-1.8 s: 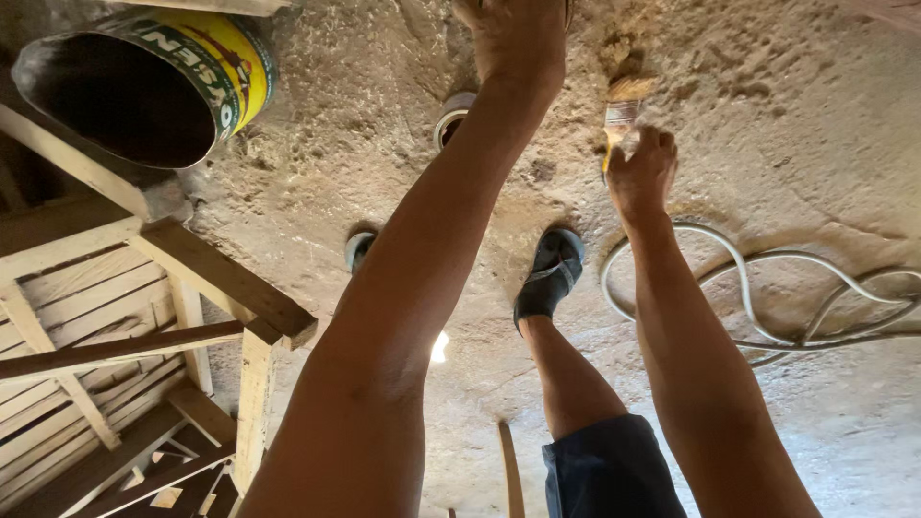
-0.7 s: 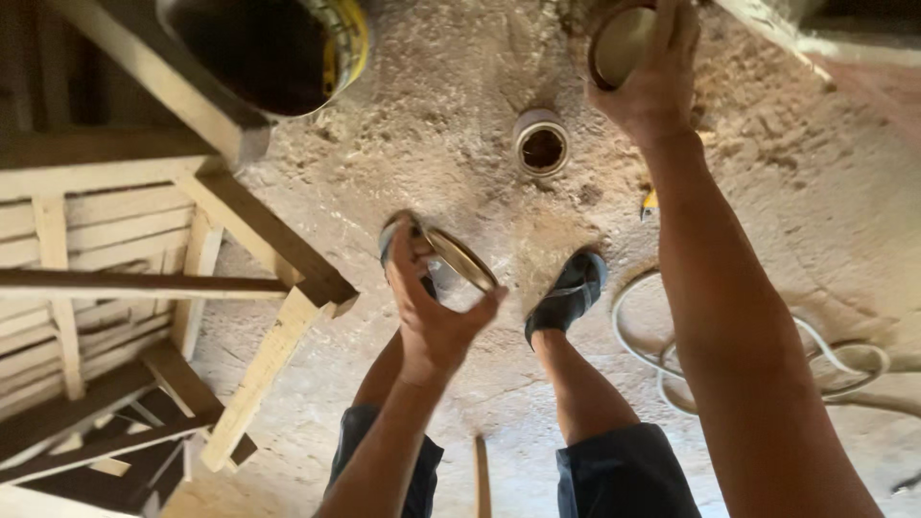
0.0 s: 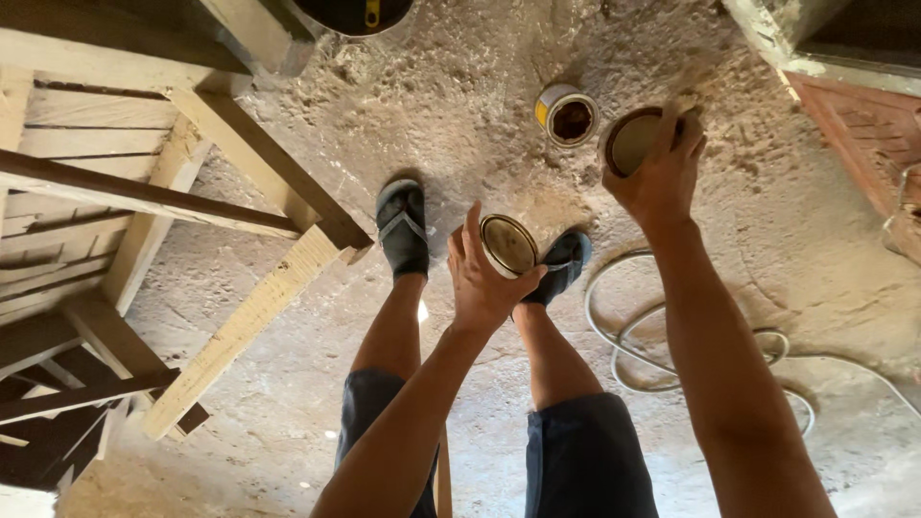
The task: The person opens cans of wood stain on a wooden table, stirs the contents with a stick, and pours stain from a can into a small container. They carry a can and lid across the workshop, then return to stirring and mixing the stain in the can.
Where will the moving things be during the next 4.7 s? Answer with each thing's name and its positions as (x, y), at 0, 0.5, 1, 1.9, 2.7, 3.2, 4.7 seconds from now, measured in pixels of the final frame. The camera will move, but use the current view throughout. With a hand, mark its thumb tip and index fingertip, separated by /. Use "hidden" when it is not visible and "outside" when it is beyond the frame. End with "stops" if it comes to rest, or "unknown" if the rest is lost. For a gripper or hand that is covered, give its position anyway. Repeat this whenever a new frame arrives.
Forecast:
can of beige liquid: (642, 142) (621, 149) (612, 144) (609, 134) stops
large round metal lid: (508, 246) (504, 238) (502, 234) (502, 226) (508, 223) (509, 223) (523, 222)
left hand: (556, 258)/(475, 177) (559, 246)/(471, 164) (555, 247)/(471, 158) (553, 237)/(476, 138) (555, 236)/(476, 137) (561, 236)/(480, 134) (569, 243)/(501, 137)
right hand: (591, 155)/(675, 60) (575, 156)/(646, 66) (565, 161)/(640, 69) (560, 160)/(641, 65) stops

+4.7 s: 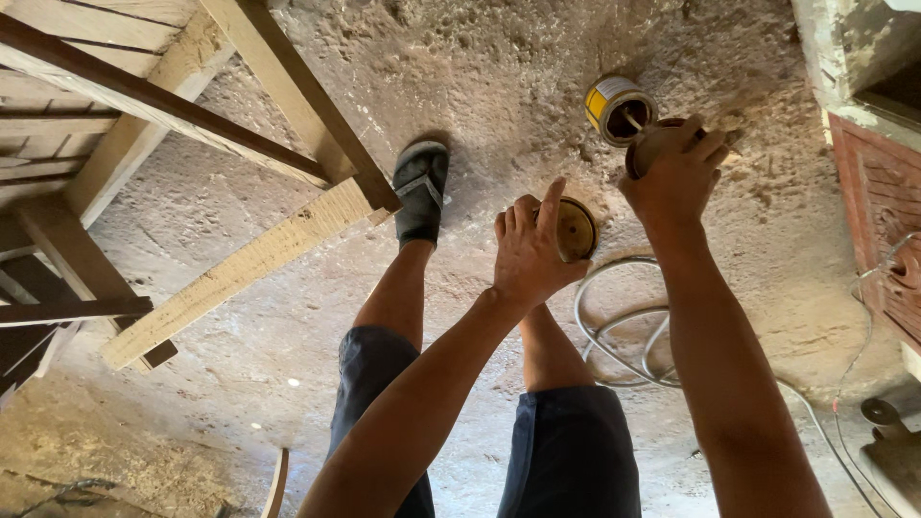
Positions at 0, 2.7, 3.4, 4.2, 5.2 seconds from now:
yellow stain can with smeared rim: (619, 109) (614, 133) outside outside outside
left hand: (605, 259)/(568, 140) (659, 161)/(692, 50) outside outside outside
right hand: (608, 170)/(712, 85) (697, 167)/(729, 161) outside outside outside

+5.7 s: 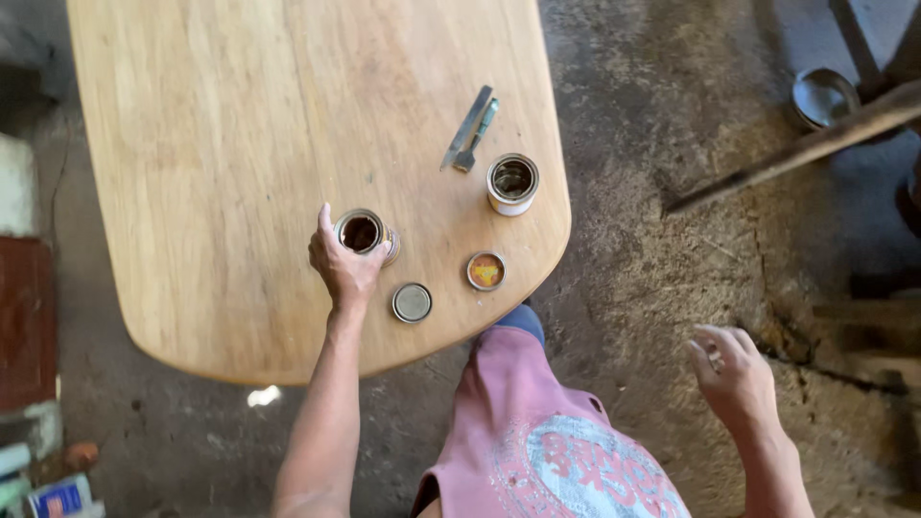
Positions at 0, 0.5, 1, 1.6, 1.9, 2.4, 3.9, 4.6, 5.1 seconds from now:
yellow and brown stain can: (512, 184) (512, 184) (520, 188) (498, 191) (497, 204) (496, 202) (502, 201) (517, 182) (514, 183)
flat pointed metal blade: (466, 127) (466, 127) (468, 123) (457, 97) (520, 50) (526, 173) (521, 166) (526, 154) (529, 149)
left hand: (387, 244)/(324, 206) (429, 251)/(355, 242) (549, 206)/(487, 186) (535, 186)/(484, 216) (521, 195)/(494, 211) (522, 191)/(486, 188) (527, 183)/(486, 196) (540, 167)/(491, 181) (534, 172)/(487, 184)
right hand: (689, 347)/(698, 328) (654, 219)/(650, 199) (499, 99)/(484, 100) (498, 108)/(498, 102) (575, 43)/(563, 52) (565, 141)/(538, 156) (546, 138)/(537, 148) (540, 135)/(530, 142) (532, 142)/(519, 149)

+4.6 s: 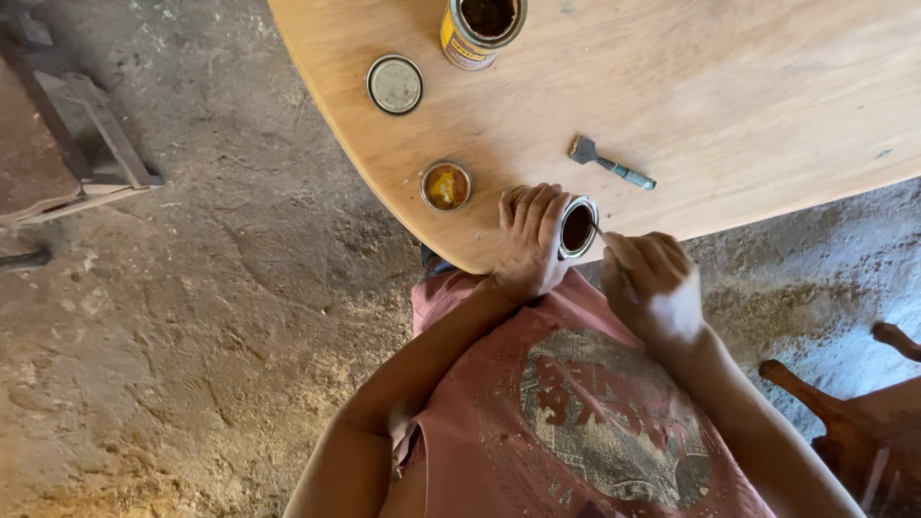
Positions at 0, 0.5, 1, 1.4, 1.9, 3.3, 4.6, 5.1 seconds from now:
flat pointed metal blade: (609, 250) (614, 255) (609, 244) (607, 252) (601, 266) (584, 236) (588, 237) (608, 236)
left hand: (571, 245)/(562, 192) (567, 240)/(559, 188) (574, 239)/(573, 195) (558, 237)/(559, 191) (566, 246)/(551, 191) (539, 224)/(565, 180) (565, 225)/(569, 178) (570, 238)/(571, 199)
right hand: (615, 250)/(608, 239) (608, 242)/(601, 227) (618, 243)/(608, 230) (609, 254)/(599, 239) (601, 246)/(590, 233) (583, 228)/(572, 221) (600, 230)/(584, 221) (609, 228)/(604, 222)

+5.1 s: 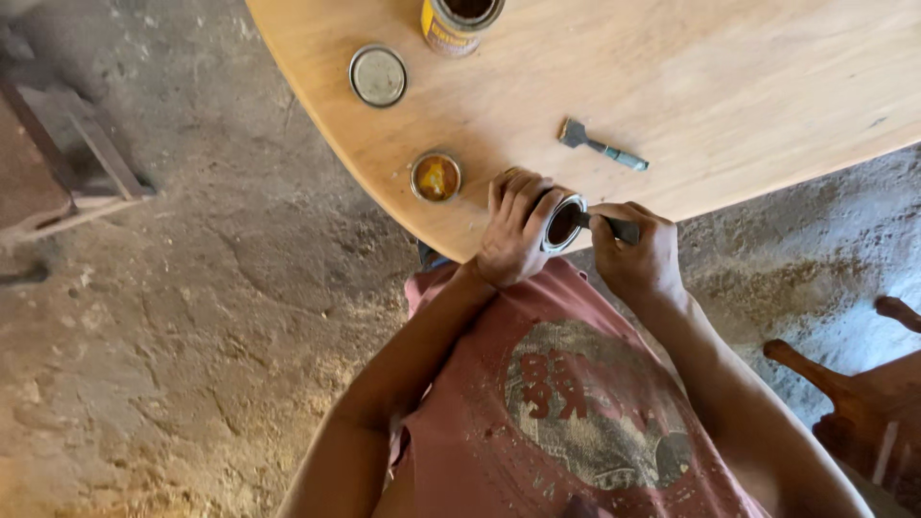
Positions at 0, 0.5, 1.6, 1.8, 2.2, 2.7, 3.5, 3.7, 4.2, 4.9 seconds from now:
yellow and brown stain can: (544, 213) (545, 218) (546, 223) (544, 213) (549, 211) (546, 207) (525, 176) (525, 177) (528, 175) (529, 170)
flat pointed metal blade: (597, 223) (592, 240) (596, 243) (598, 241) (581, 229) (595, 226) (569, 195) (572, 205) (577, 202) (569, 204)
left hand: (561, 228)/(558, 188) (565, 227)/(550, 197) (564, 230)/(546, 200) (565, 223)/(540, 188) (551, 221)/(549, 174) (528, 217)/(550, 168) (526, 184)/(531, 151) (528, 188)/(535, 160) (536, 183)/(531, 156) (536, 181)/(526, 145)
right hand: (598, 215)/(593, 209) (598, 228)/(593, 223) (581, 235)/(576, 230) (593, 231)/(586, 221) (573, 225)/(569, 223) (573, 218)/(569, 211) (577, 207)/(570, 188) (581, 210)/(577, 197) (585, 204)/(580, 194) (569, 197)/(562, 179)

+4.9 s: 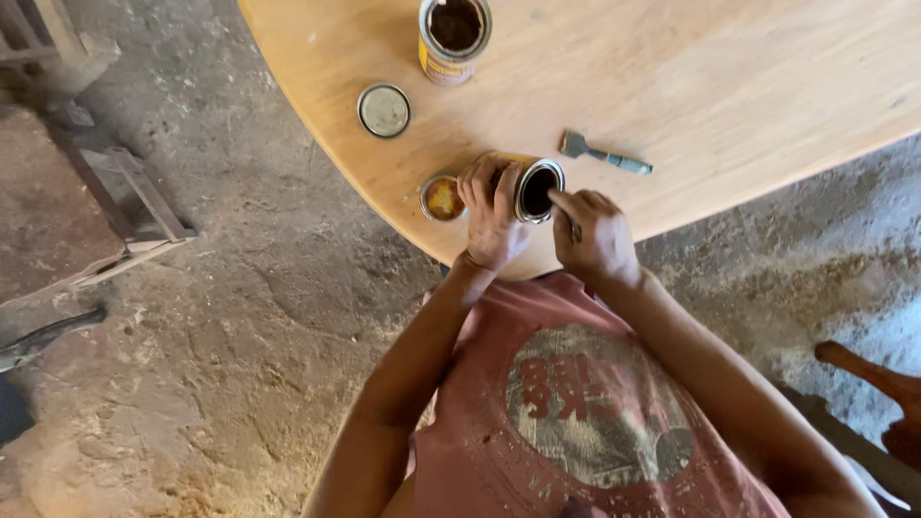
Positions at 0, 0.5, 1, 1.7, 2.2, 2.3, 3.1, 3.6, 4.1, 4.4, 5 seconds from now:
yellow and brown stain can: (525, 187) (530, 184) (534, 170) (529, 168) (553, 171) (562, 176) (567, 182) (569, 180) (554, 175) (543, 179) (534, 173)
flat pointed metal blade: (566, 216) (584, 228) (611, 197) (618, 204) (701, 134) (706, 145) (620, 186) (627, 196) (629, 190) (584, 192) (610, 180)
left hand: (535, 196)/(519, 164) (535, 199)/(518, 155) (544, 202)/(503, 145) (555, 195)/(504, 136) (567, 199)/(534, 136) (574, 205)/(545, 142) (575, 208)/(550, 148) (571, 208)/(555, 144) (558, 212)/(553, 142) (550, 214)/(550, 143) (535, 208)/(544, 142)
right hand: (565, 210)/(557, 193) (580, 211)/(566, 195) (629, 201)/(627, 190) (627, 222)/(646, 213) (674, 160)/(676, 162) (663, 155)/(670, 158) (616, 175)/(608, 168) (613, 186)/(610, 180) (608, 178)/(604, 170) (569, 183)/(563, 176) (585, 160)/(579, 152)

